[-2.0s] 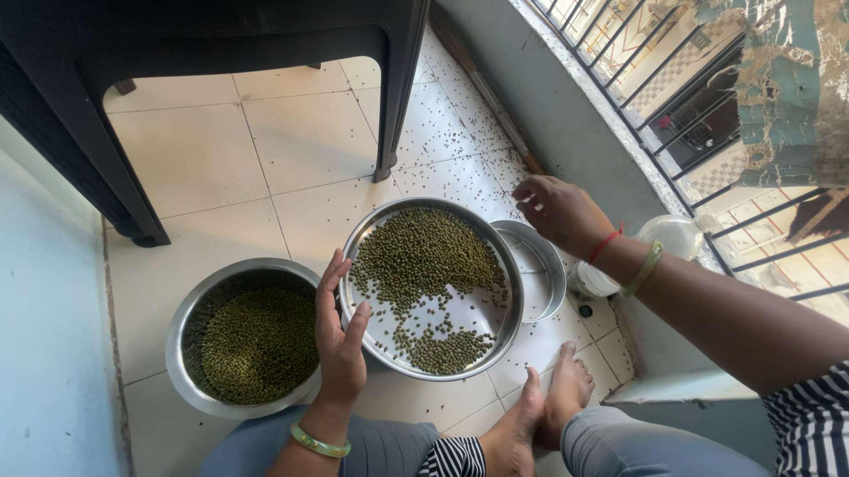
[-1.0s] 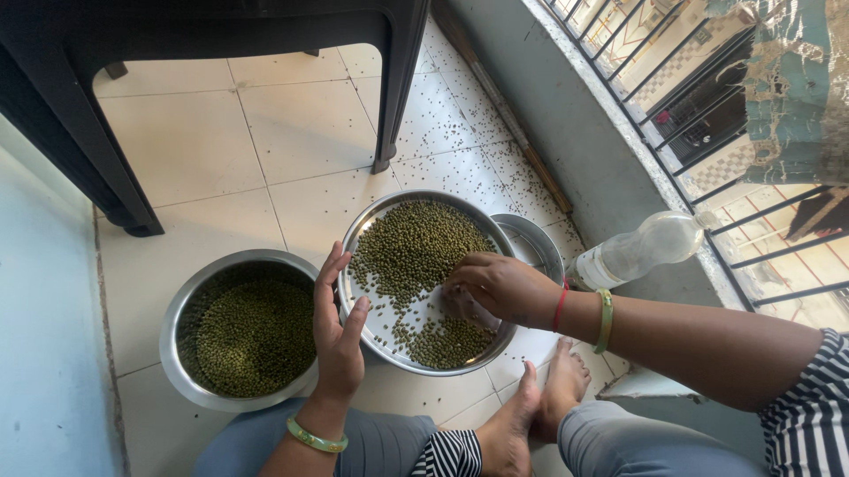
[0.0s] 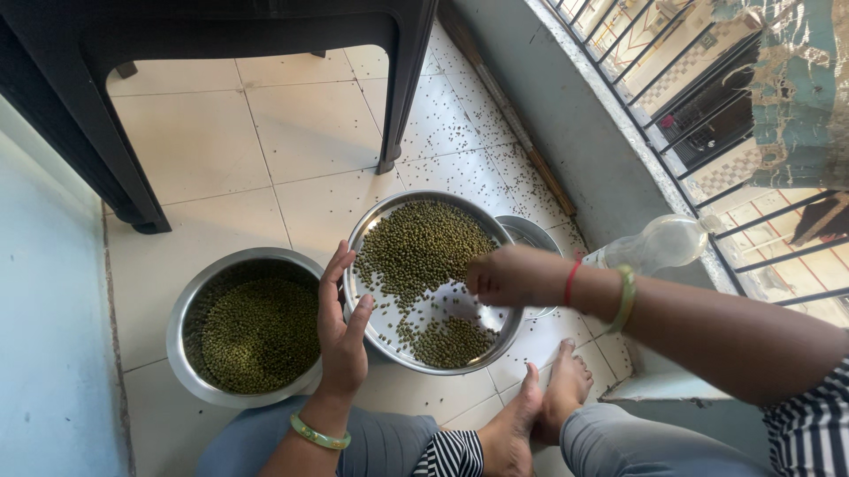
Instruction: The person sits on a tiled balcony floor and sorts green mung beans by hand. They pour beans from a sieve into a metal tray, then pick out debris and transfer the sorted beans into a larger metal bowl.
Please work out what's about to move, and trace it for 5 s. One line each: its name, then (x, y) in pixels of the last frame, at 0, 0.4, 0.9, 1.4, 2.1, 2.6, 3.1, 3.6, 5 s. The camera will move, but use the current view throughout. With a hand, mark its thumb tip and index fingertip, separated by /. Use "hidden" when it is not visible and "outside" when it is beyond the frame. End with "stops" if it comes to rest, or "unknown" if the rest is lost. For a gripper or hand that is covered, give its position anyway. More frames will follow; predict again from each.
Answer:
left hand: (368, 303)/(353, 252) (367, 301)/(352, 253) (382, 301)/(358, 253) (388, 302)/(365, 257) (386, 302)/(364, 256) (384, 300)/(363, 254) (372, 306)/(361, 254) stops
right hand: (477, 292)/(475, 287) (470, 269)/(451, 262) (454, 302)/(427, 293) (438, 302)/(433, 296) (477, 248)/(473, 243) (453, 290)/(425, 282) (448, 309)/(410, 301) (440, 295)/(416, 286) (471, 281)/(471, 277)

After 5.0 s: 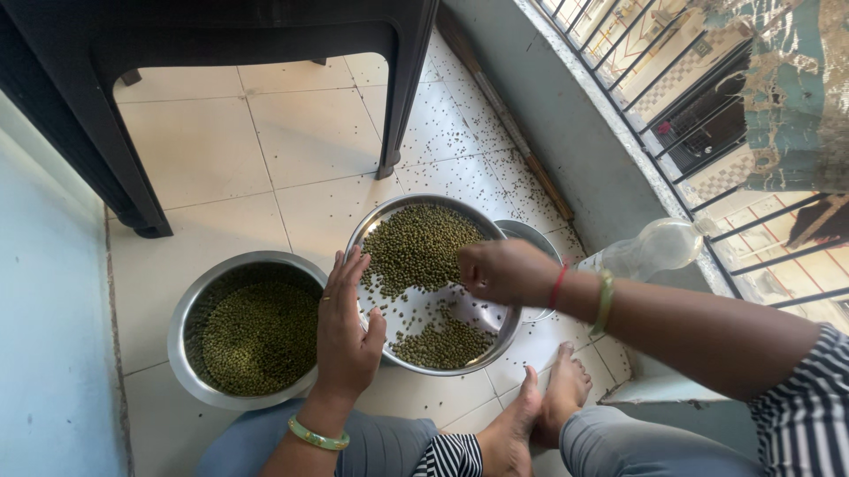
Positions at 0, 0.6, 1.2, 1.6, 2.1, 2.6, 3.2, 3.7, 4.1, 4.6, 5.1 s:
right hand: (471, 284)/(470, 279) (498, 275)/(487, 270) (480, 288)/(480, 281) (494, 282)/(499, 274) (518, 218)/(512, 216) (502, 296)/(497, 284) (485, 317)/(451, 290) (497, 298)/(463, 283) (512, 273)/(488, 265) (495, 323)/(480, 321) (484, 326)/(461, 323)

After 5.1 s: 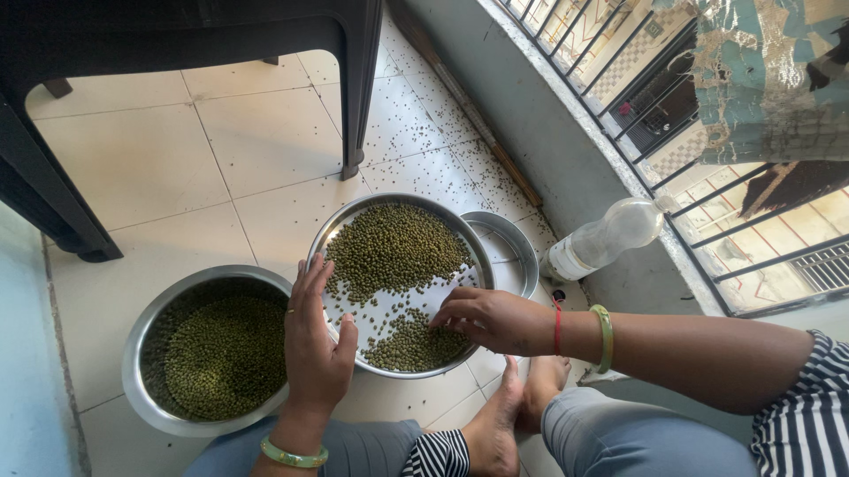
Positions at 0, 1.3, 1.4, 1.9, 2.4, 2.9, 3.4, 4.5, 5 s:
right hand: (458, 325)/(435, 324) (464, 324)/(455, 316) (460, 324)/(453, 316) (494, 235)/(500, 239) (451, 299)/(450, 291) (409, 313)/(411, 304) (426, 298)/(426, 290) (443, 323)/(443, 317) (446, 330)/(442, 325)

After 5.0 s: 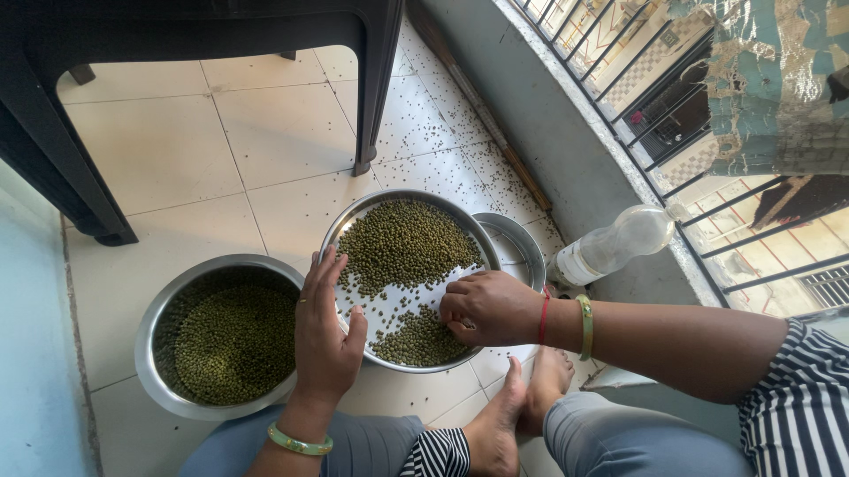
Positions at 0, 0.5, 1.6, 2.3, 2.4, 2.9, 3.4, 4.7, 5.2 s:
right hand: (454, 325)/(451, 320) (507, 219)/(502, 212) (480, 306)/(477, 300) (468, 322)/(469, 318) (470, 323)/(470, 319) (469, 307)/(475, 299) (496, 226)/(488, 226) (466, 307)/(438, 298) (485, 276)/(469, 267)

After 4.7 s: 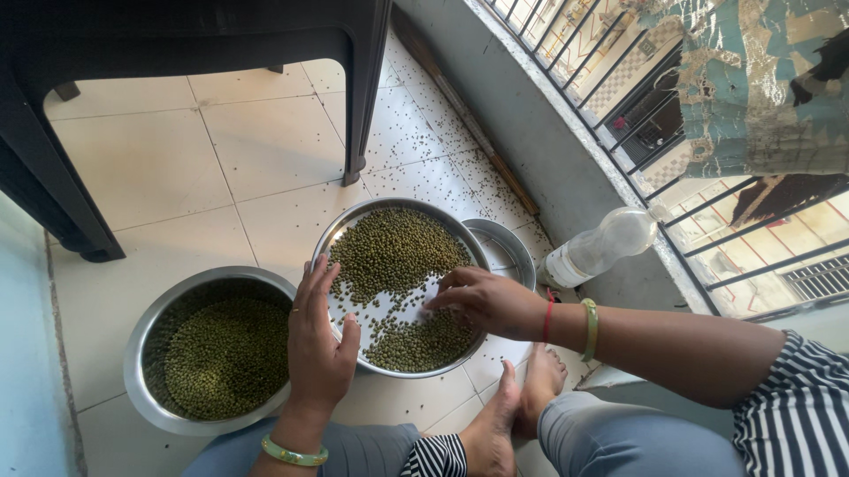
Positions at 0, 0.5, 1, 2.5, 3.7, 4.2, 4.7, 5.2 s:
right hand: (457, 312)/(429, 305) (474, 281)/(458, 274) (468, 292)/(442, 286) (474, 278)/(466, 272) (463, 271)/(459, 265) (449, 280)/(450, 275) (447, 285)/(446, 281) (445, 287)/(440, 280)

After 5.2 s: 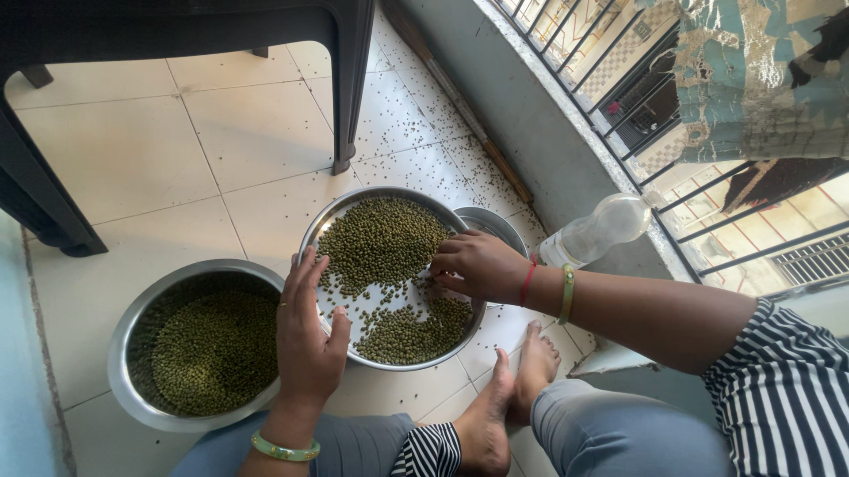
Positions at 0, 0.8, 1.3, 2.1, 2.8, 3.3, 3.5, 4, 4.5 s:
right hand: (439, 280)/(434, 273) (476, 220)/(476, 216) (456, 306)/(446, 298) (437, 289)/(440, 283) (462, 247)/(456, 244) (466, 259)/(447, 251) (465, 260)/(444, 253) (457, 260)/(453, 256) (454, 263)/(460, 255)

